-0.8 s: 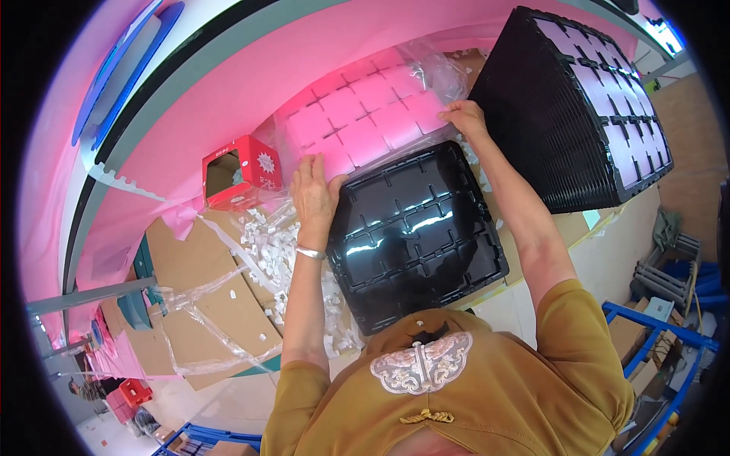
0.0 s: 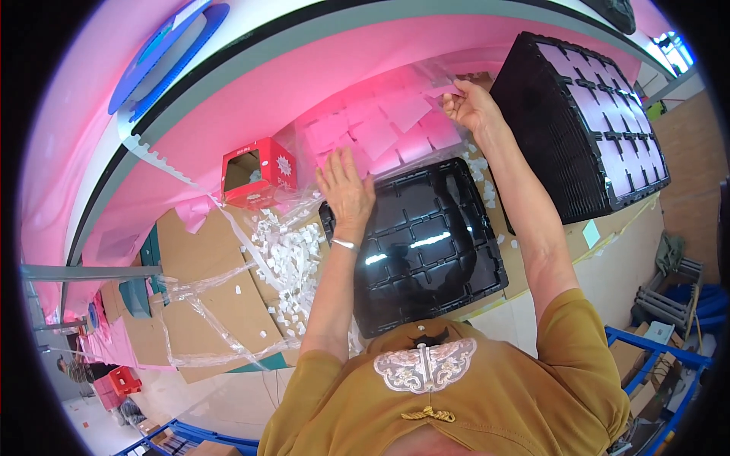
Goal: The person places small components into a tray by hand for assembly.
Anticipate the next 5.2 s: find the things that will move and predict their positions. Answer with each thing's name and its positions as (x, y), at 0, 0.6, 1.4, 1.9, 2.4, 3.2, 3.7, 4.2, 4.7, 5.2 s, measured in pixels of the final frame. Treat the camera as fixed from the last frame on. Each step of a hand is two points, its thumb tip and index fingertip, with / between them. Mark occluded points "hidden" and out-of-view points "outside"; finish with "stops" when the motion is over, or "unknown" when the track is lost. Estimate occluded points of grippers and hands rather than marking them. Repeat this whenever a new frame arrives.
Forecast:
pink slotted liner sheet: (379, 123) (383, 123) (404, 241) (410, 245) (409, 248) (409, 243) (413, 249) (417, 247) (416, 245) (509, 271)
black plastic tray: (415, 244) (415, 244) (415, 244) (415, 244) (415, 244) (415, 244) (415, 244) (415, 244) (416, 248) (517, 279)
left hand: (369, 174)/(348, 150) (336, 157)/(340, 160) (361, 310)/(346, 297) (367, 311)/(351, 293) (363, 317)/(350, 304) (393, 320)/(385, 303) (395, 240)/(382, 219) (359, 227)/(350, 214) (332, 261)/(334, 258) (272, 328)/(268, 307)
right hand: (455, 81)/(451, 85) (465, 100)/(458, 104) (490, 266)/(494, 261) (492, 269)/(496, 264) (505, 268)/(505, 262) (487, 276)/(480, 271) (431, 221)/(419, 213) (479, 192)/(476, 182) (493, 213)/(492, 208) (614, 223)/(599, 204)

